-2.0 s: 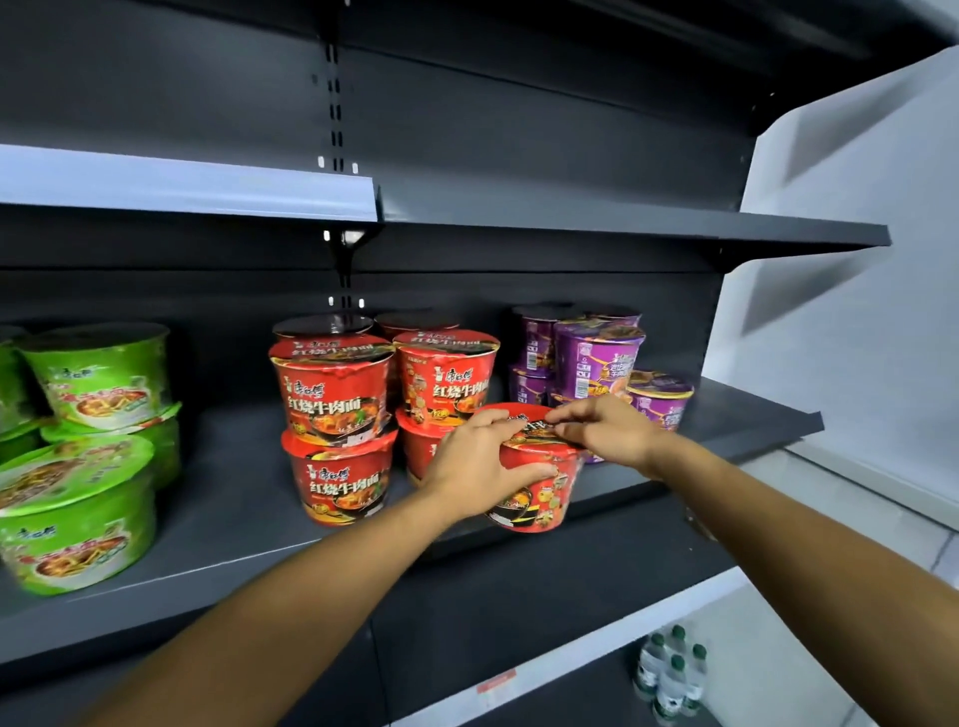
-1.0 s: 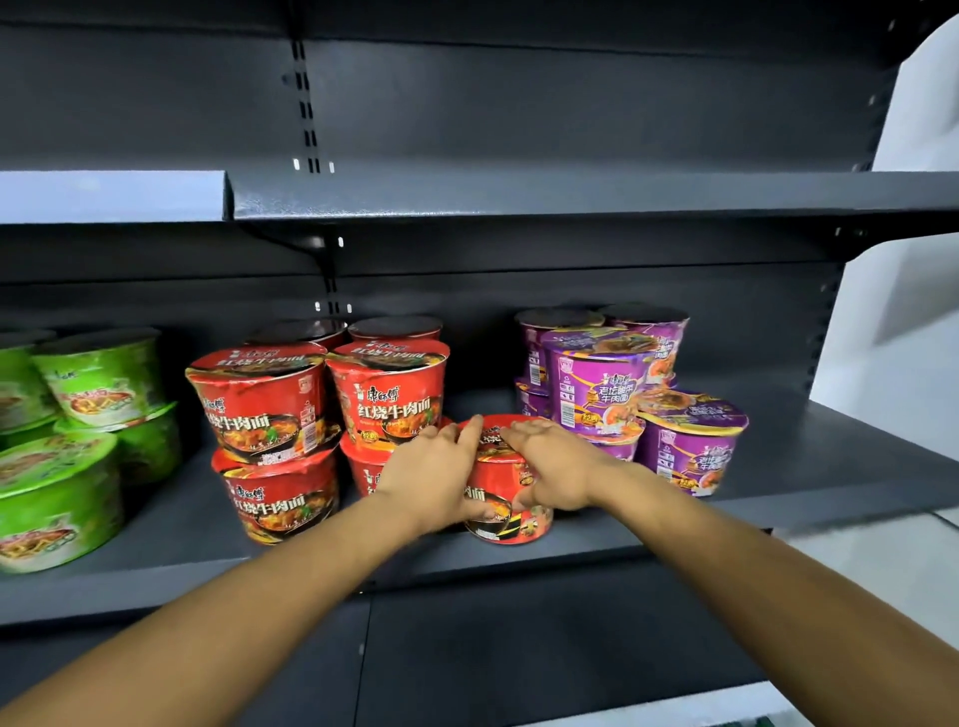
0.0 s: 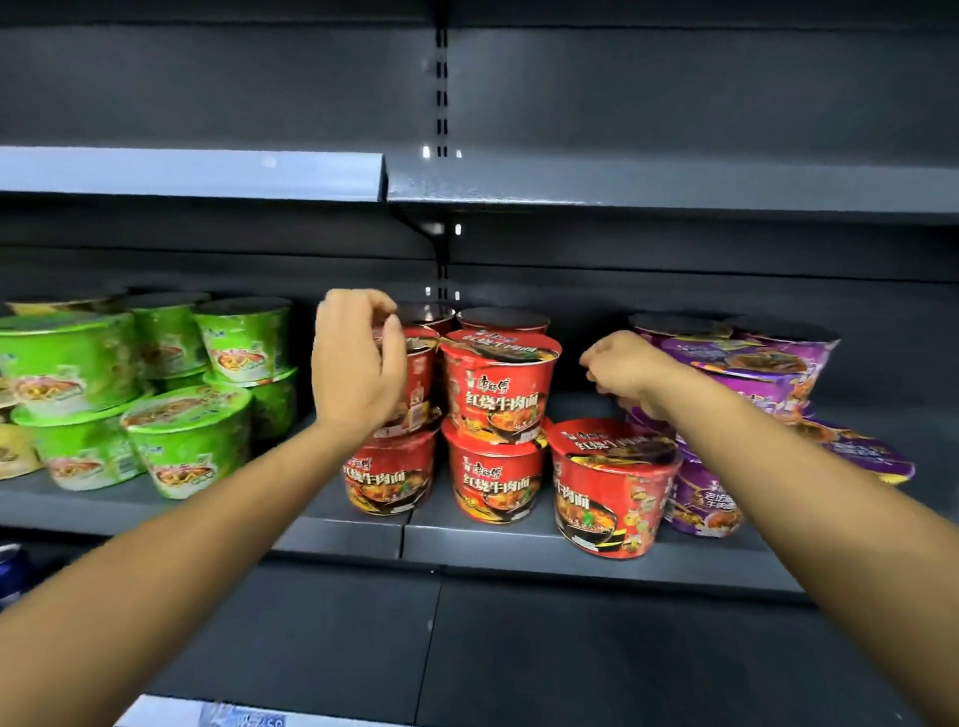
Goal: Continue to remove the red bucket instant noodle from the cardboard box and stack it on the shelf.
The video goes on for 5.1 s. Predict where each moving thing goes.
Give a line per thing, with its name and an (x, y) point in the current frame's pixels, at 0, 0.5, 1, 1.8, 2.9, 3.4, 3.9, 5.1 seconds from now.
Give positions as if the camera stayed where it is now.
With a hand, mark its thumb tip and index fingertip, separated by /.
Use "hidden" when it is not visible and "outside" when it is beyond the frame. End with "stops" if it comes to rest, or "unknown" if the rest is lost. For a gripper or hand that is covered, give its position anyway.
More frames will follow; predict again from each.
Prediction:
left hand: (385, 317)/(385, 311) (382, 295)/(377, 308) (392, 312)/(392, 326) (567, 324)/(546, 322) (522, 316)/(522, 324) (525, 321)/(500, 312) (447, 370)/(437, 345) (382, 406)/(420, 310)
right hand: (597, 365)/(584, 370) (524, 305)/(534, 318) (537, 301)/(535, 318) (539, 366)/(537, 380) (502, 365)/(499, 377) unknown

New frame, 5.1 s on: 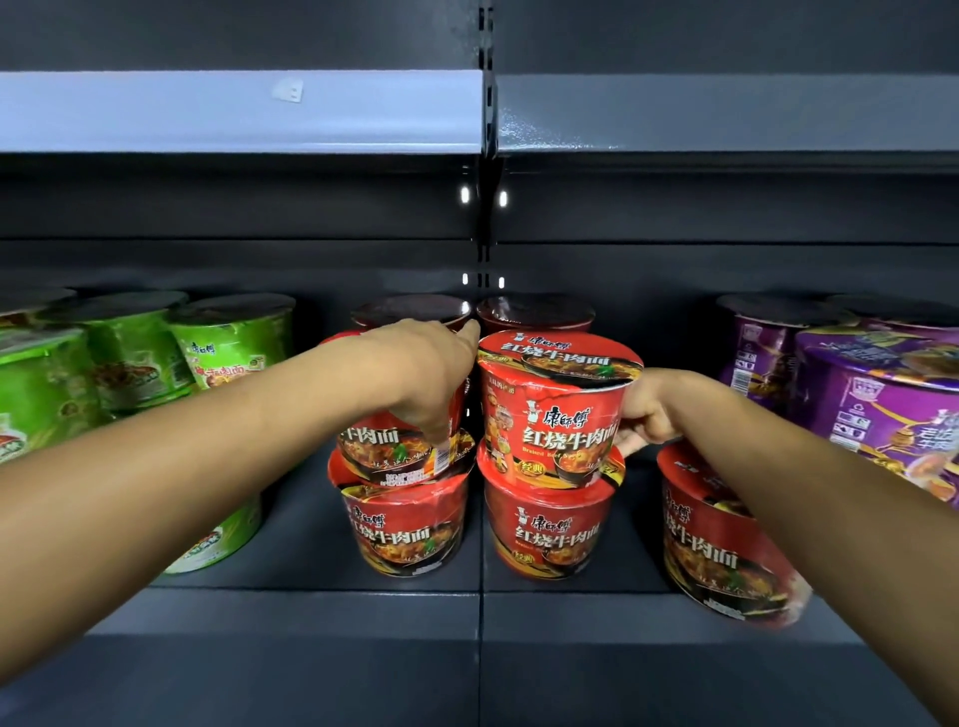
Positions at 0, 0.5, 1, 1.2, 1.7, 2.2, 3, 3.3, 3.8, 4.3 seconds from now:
red instant noodle bucket: (727, 540) (727, 540) (726, 525) (686, 493) (641, 441) (633, 436) (637, 433) (631, 430) (633, 412) (633, 412)
left hand: (444, 444)/(478, 309) (728, 489)/(695, 447) (748, 513)/(720, 479) (683, 481)/(689, 448) (642, 436)/(636, 413) (645, 411)/(631, 392) (644, 405)/(635, 391) (630, 407)/(622, 392) (651, 456)/(642, 394) (667, 552)/(676, 510)
right hand: (587, 425)/(586, 432) (656, 389)/(650, 394) (710, 401)/(682, 395) (735, 417)/(678, 415) (700, 455)/(667, 419) (662, 413)/(655, 396) (667, 408)/(654, 386) (661, 409)/(656, 386) (687, 425)/(689, 389) (701, 549)/(669, 515)

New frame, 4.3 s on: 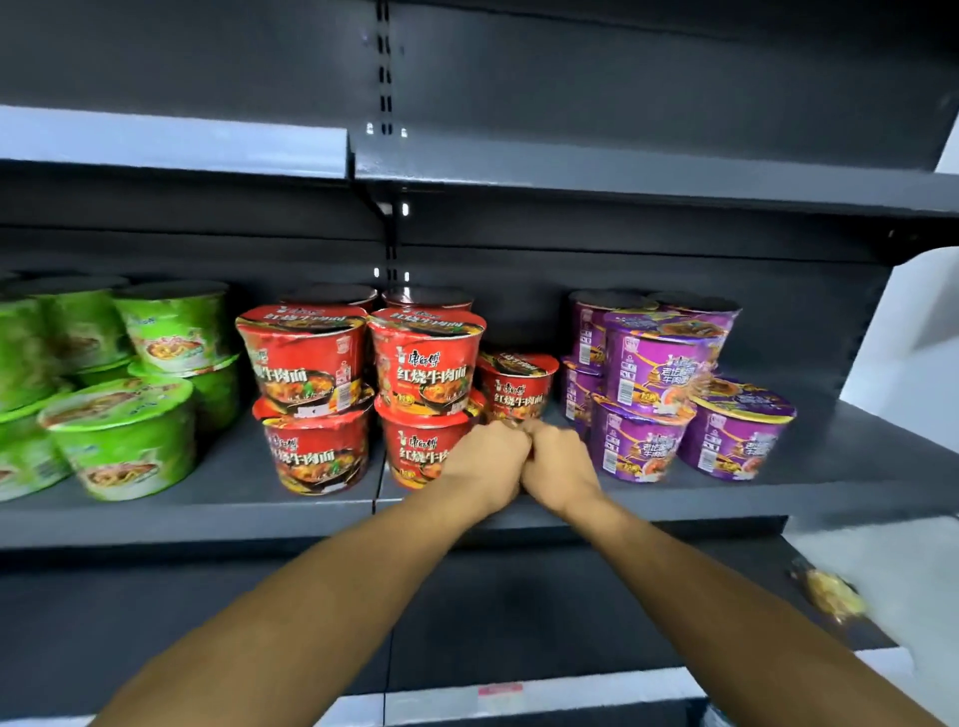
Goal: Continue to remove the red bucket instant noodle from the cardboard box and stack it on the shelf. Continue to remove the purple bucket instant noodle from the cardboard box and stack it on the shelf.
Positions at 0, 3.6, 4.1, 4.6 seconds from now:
left hand: (502, 456)/(514, 432) outside unknown
right hand: (526, 454)/(511, 436) outside unknown

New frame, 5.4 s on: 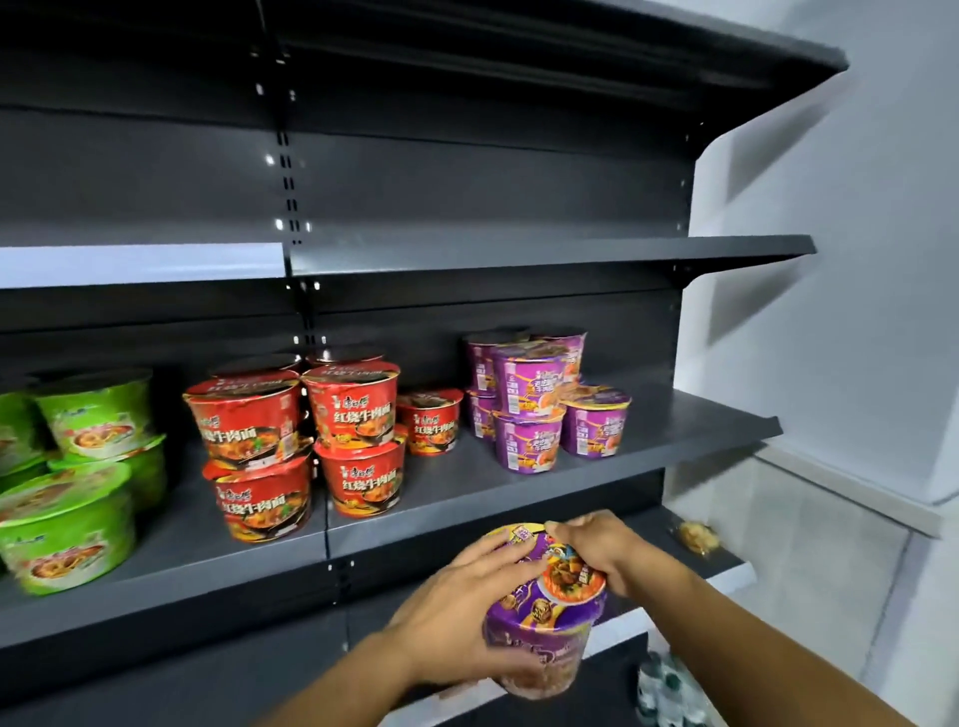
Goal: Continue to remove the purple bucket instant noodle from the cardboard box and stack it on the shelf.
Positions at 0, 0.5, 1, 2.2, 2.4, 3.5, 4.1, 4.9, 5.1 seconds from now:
purple instant noodle bucket: (539, 612) (607, 500) (626, 410) (620, 377) (620, 378) (601, 372) stops
left hand: (549, 660)/(552, 550) (618, 497)/(608, 443) (633, 412)/(623, 365) (642, 366)/(616, 337) (644, 365)/(618, 335) (597, 370)/(583, 339) (596, 370)/(582, 336) (596, 370)/(581, 337) (597, 370)/(584, 327)
right hand: (543, 526)/(547, 548) (626, 428)/(606, 429) (650, 361)/(635, 358) (629, 332)/(611, 333) (625, 336)/(606, 338) (618, 367)/(589, 334) (612, 368)/(586, 334) (616, 368)/(590, 333) (619, 367)/(598, 328)

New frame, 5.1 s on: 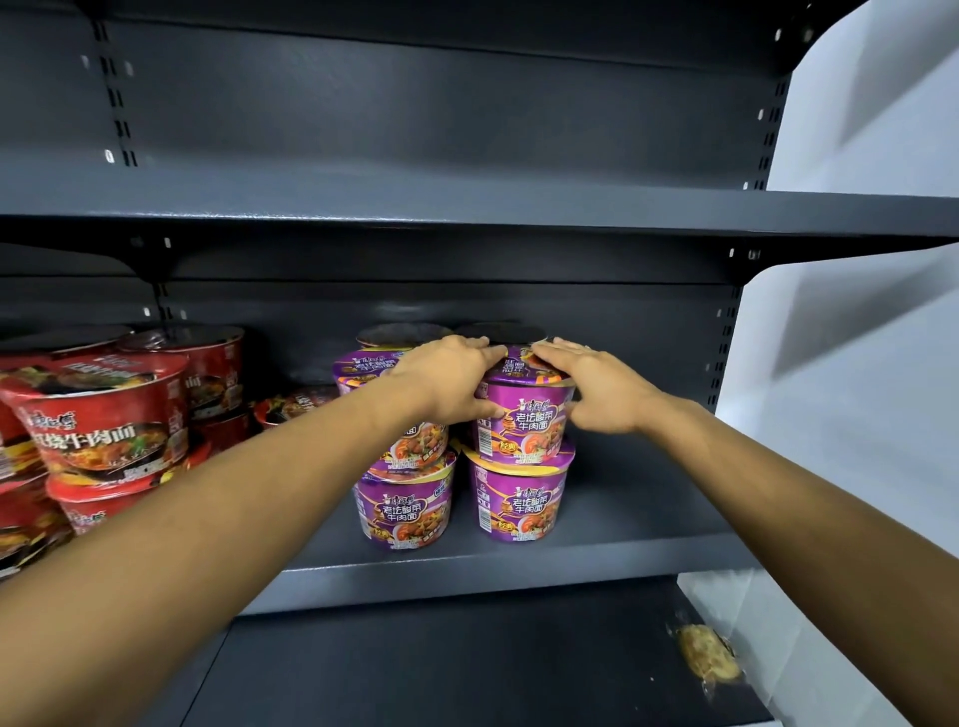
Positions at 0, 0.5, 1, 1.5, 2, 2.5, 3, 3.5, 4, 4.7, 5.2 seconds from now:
left hand: (505, 409)/(508, 335) (476, 391)/(473, 341) (157, 539)/(172, 518) outside outside outside outside outside outside outside outside
right hand: (552, 407)/(533, 339) (489, 374)/(471, 330) (172, 539)/(161, 529) outside outside outside outside outside outside outside outside

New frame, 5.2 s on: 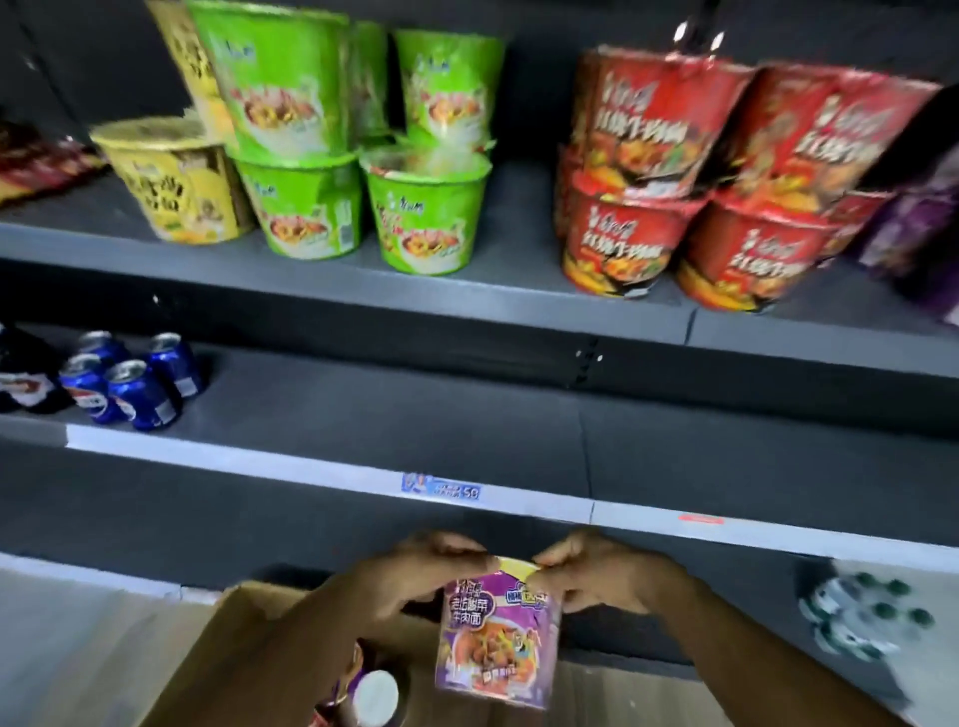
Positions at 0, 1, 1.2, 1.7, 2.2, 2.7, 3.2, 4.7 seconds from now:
small purple instant noodle cup: (499, 631) outside outside outside outside outside outside outside
left hand: (505, 571)/(493, 568) outside outside outside outside outside outside outside
right hand: (525, 589)/(521, 590) outside outside outside outside outside outside outside

